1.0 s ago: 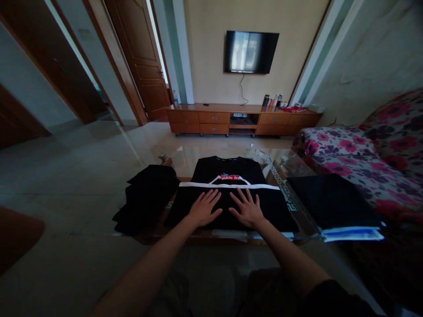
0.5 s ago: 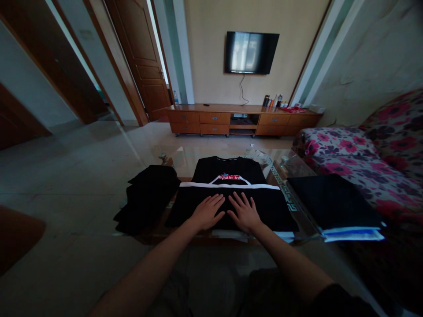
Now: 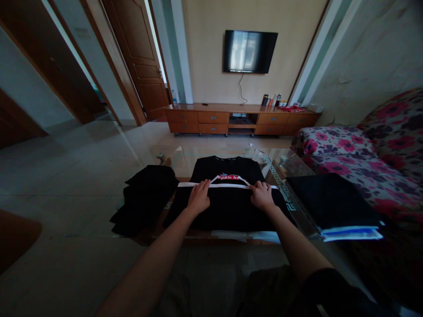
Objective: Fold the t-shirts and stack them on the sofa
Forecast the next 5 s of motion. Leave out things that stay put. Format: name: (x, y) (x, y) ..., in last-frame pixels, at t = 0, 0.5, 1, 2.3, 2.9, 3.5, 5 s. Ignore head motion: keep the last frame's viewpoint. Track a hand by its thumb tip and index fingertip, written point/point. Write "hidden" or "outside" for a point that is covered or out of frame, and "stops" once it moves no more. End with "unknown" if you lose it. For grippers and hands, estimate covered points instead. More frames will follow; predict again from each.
left hand: (205, 197)/(210, 181) (212, 194)/(218, 191) (212, 201)/(215, 200) (210, 203)/(211, 205) (214, 217)/(215, 212) (211, 215)/(212, 214) (175, 223)/(186, 222)
right hand: (254, 195)/(250, 186) (254, 197)/(248, 195) (256, 204)/(248, 201) (248, 206)/(247, 206) (246, 221)/(243, 209) (251, 216)/(242, 214) (275, 231)/(272, 230)

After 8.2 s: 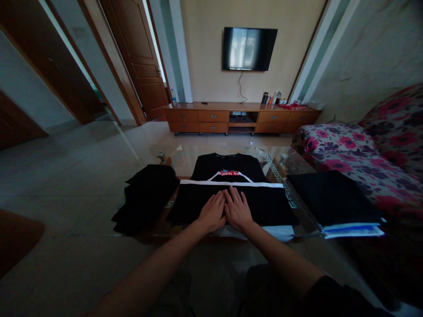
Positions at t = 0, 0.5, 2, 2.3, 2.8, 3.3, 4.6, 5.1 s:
black t-shirt with white hem and red print: (230, 193) (230, 193) (229, 198) (228, 202) (228, 200) (229, 200) (226, 202) (229, 199)
left hand: (227, 213)/(228, 195) (209, 212)/(206, 195) (207, 209)/(205, 193) (203, 206)/(201, 192) (199, 200)/(196, 187) (197, 195)/(190, 185) (202, 157)/(200, 158) (185, 173)/(185, 171)
right hand: (225, 206)/(227, 191) (254, 208)/(258, 195) (264, 202)/(266, 190) (256, 204)/(262, 192) (266, 196)/(269, 187) (268, 194)/(274, 187) (251, 159)/(252, 160) (275, 170)/(277, 169)

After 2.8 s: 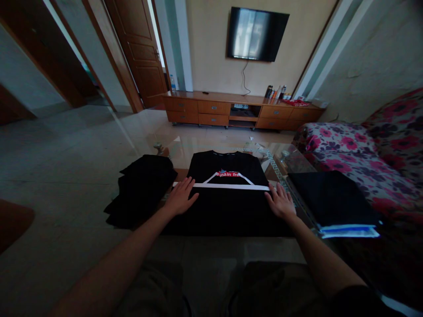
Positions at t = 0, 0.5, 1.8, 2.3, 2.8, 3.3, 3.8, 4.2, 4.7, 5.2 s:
black t-shirt with white hem and red print: (227, 195) (228, 195) (224, 197) (229, 195) (231, 209) stops
left hand: (197, 194)/(195, 181) (195, 189)/(188, 178) (202, 150)/(200, 150) (184, 165)/(183, 163) (173, 214)/(177, 212) (197, 227)/(198, 221) (214, 197)/(209, 178) (200, 183)/(188, 174) (192, 178)/(188, 171) (192, 179)/(190, 175)
right hand: (266, 194)/(269, 184) (268, 191)/(274, 184) (252, 155)/(253, 156) (279, 168)/(281, 167) (293, 219)/(292, 218) (278, 218)/(269, 210) (248, 195)/(250, 179) (259, 187)/(266, 178) (268, 181)/(270, 177) (268, 185)/(268, 179)

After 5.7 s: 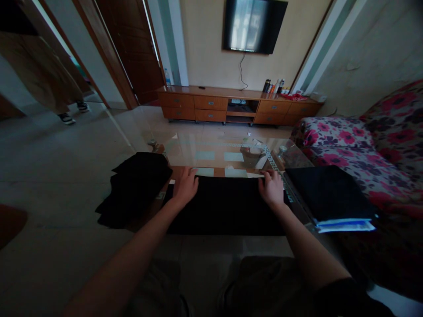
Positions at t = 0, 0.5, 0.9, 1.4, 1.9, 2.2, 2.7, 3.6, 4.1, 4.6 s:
black t-shirt with white hem and red print: (227, 206) (227, 206) (227, 206) (227, 206) (226, 203) (225, 196) stops
left hand: (199, 179)/(199, 170) (219, 189)/(218, 175) (220, 191)/(217, 176) (197, 186)/(191, 173) (212, 199)/(211, 184) (209, 190)/(209, 181) (205, 196)/(205, 181) (210, 215)/(214, 195) (184, 191)/(167, 186) (180, 193)/(180, 193)
right hand: (260, 180)/(261, 172) (228, 185)/(233, 175) (224, 187)/(229, 177) (250, 185)/(259, 176) (237, 196)/(242, 183) (238, 189)/(240, 180) (244, 194)/(243, 183) (251, 190)/(256, 180) (266, 186)/(275, 180) (263, 185)/(270, 175)

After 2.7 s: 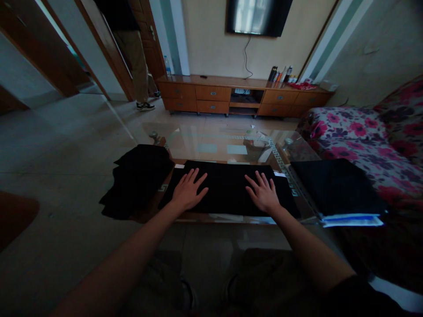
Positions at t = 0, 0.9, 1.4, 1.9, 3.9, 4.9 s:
left hand: (207, 189)/(207, 175) (212, 209)/(216, 188) (186, 184)/(169, 179) (182, 186)/(182, 186) unknown
right hand: (246, 188)/(246, 176) (254, 184)/(259, 173) (269, 180)/(279, 174) (266, 178)/(274, 168) (253, 197)/(255, 194) (257, 185)/(257, 183)

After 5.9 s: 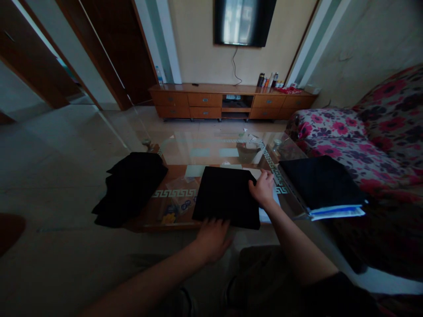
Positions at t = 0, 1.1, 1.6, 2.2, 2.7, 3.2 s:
black t-shirt with white hem and red print: (228, 196) (230, 198) (230, 206) (219, 207) (217, 219) (202, 225)
right hand: (251, 183)/(259, 171) (244, 183)/(256, 177) (245, 187)/(243, 184) (242, 197)/(236, 188) (241, 198)/(233, 197) (222, 234)/(222, 231)

